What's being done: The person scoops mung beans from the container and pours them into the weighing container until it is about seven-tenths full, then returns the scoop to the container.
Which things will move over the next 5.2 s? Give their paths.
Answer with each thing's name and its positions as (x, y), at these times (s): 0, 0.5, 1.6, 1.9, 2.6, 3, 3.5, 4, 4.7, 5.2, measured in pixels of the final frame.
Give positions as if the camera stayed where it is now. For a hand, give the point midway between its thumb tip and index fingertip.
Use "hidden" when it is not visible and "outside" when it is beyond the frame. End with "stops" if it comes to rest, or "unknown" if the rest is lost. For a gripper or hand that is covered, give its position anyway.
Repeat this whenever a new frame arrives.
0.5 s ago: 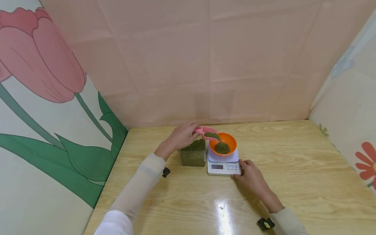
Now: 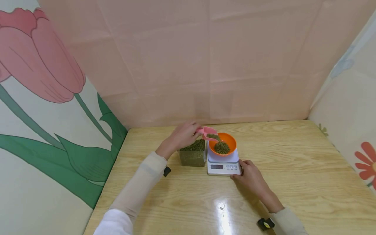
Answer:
pink plastic scoop: (209, 133) (210, 135) (210, 133) (207, 133) (198, 135) (193, 135) (189, 137) (187, 139) (189, 142) (191, 142)
left hand: (210, 133) (212, 133) (210, 131) (207, 132) (198, 132) (193, 133) (190, 135) (189, 137) (192, 139) (195, 141)

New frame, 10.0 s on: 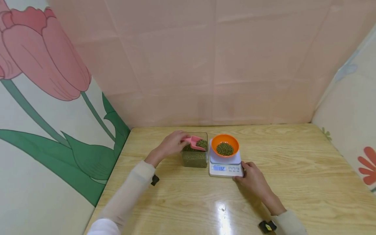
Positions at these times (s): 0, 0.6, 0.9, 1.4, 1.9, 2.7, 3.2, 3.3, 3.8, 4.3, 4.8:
pink plastic scoop: (196, 142) (195, 142) (195, 141) (192, 140) (191, 138) (199, 134) (206, 133) (207, 133) (210, 134) (210, 136) (213, 137)
left hand: (198, 141) (197, 140) (196, 140) (192, 139) (191, 138) (199, 135) (206, 133) (208, 133) (212, 133) (212, 135) (216, 135)

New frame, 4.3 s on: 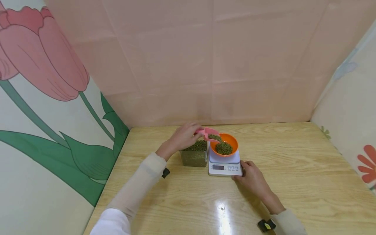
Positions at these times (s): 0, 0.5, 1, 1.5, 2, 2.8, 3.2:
pink plastic scoop: (209, 134) (213, 134) (215, 132) (210, 133) (206, 133) (197, 133) (190, 134)
left hand: (211, 132) (215, 133) (217, 130) (211, 130) (207, 130) (199, 131) (193, 132)

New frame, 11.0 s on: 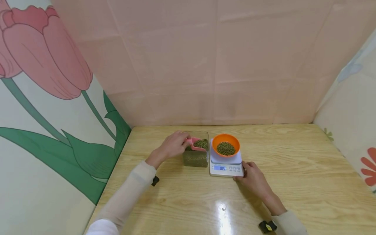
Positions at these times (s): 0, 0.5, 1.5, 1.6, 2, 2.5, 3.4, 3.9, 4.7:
pink plastic scoop: (196, 144) (196, 143) (192, 139) (191, 139) (193, 137) (199, 134) (209, 134) (212, 134) (215, 135)
left hand: (199, 143) (198, 142) (192, 138) (192, 138) (193, 136) (198, 133) (210, 134) (214, 133) (217, 131)

